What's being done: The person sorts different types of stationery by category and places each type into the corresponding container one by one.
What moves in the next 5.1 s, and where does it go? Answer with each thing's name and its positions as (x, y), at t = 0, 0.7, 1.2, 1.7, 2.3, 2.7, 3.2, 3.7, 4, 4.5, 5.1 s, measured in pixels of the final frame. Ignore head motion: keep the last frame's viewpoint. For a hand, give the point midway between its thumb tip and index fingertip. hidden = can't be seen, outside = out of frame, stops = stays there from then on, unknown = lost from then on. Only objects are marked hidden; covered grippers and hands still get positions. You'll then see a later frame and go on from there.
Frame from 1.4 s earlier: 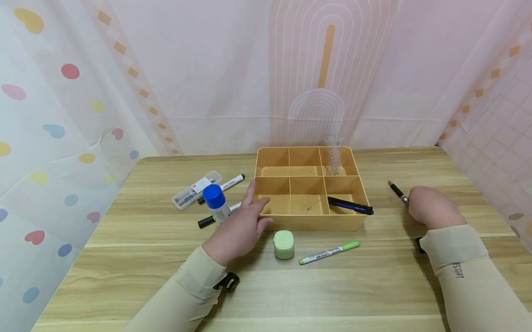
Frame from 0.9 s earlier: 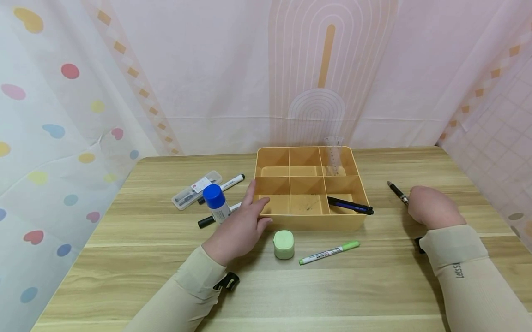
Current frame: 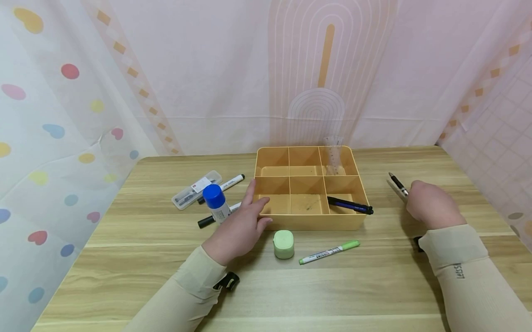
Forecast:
black and white gel pen: (405, 192) (402, 186) (398, 182) (393, 177) (382, 175) (374, 177) (365, 183) (360, 186) (357, 188) (354, 191) (353, 194)
right hand: (403, 201) (398, 196) (389, 190) (384, 185) (374, 183) (367, 186) (359, 191) (354, 194) (353, 195) (352, 195) (349, 198)

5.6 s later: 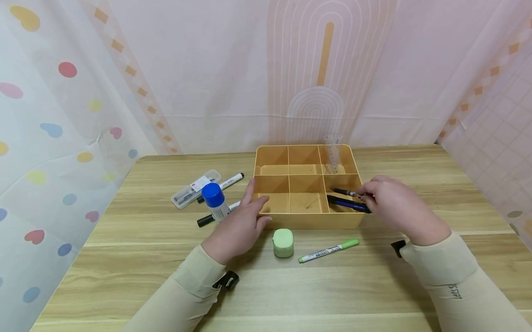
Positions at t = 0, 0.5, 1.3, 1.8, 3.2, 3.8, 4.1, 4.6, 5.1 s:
right hand: (347, 198) (345, 198) (343, 198) (342, 198) (341, 196) (339, 191) (334, 194) (321, 207) (312, 222)

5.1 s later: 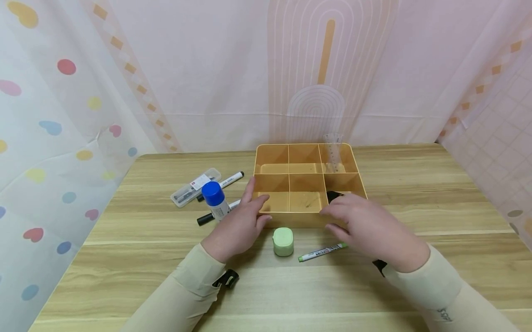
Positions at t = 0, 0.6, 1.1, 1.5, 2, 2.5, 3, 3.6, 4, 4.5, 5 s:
green and white highlighter: (328, 250) (328, 250) (328, 250) (320, 253) (321, 252) (321, 252) (321, 252) (321, 252) (321, 253) (320, 248) (317, 234)
right hand: (312, 221) (310, 244) (311, 247) (312, 249) (310, 250) (311, 252) (312, 252) (312, 252) (311, 252) (309, 248) (303, 235)

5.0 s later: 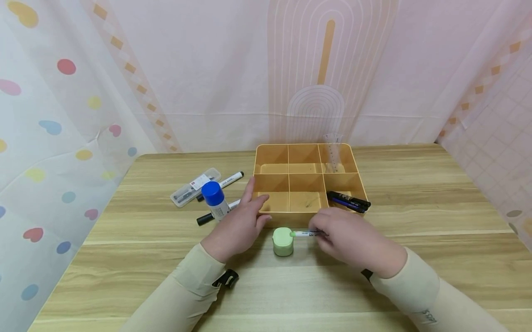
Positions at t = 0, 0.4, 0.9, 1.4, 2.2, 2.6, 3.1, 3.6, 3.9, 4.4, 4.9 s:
green and white highlighter: (317, 233) (316, 224) (323, 205) (330, 192) (323, 195) (319, 199) (317, 201) (316, 202) (309, 205) (299, 203) (299, 203)
right hand: (303, 235) (302, 225) (311, 208) (320, 182) (310, 191) (306, 200) (304, 203) stops

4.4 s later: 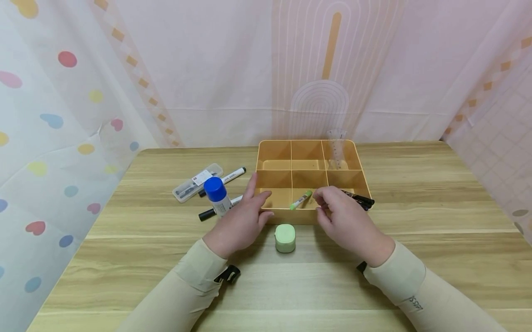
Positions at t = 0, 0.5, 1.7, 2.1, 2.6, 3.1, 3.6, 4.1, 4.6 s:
left hand: (261, 201) (261, 201) (261, 201) (261, 201) (261, 202) (261, 200) (259, 196) (231, 187) (194, 179)
right hand: (306, 204) (305, 203) (356, 164) (353, 170) (348, 179) (347, 185) stops

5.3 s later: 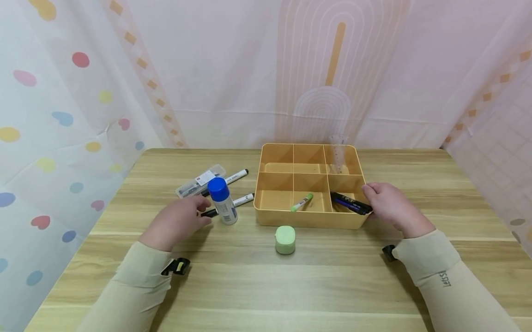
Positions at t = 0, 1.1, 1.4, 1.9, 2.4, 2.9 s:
white marker with black cap: (229, 207) (229, 202) (229, 199) (222, 197) (210, 176) hidden
left hand: (202, 213) (198, 215) (197, 213) (190, 199) (176, 180) unknown

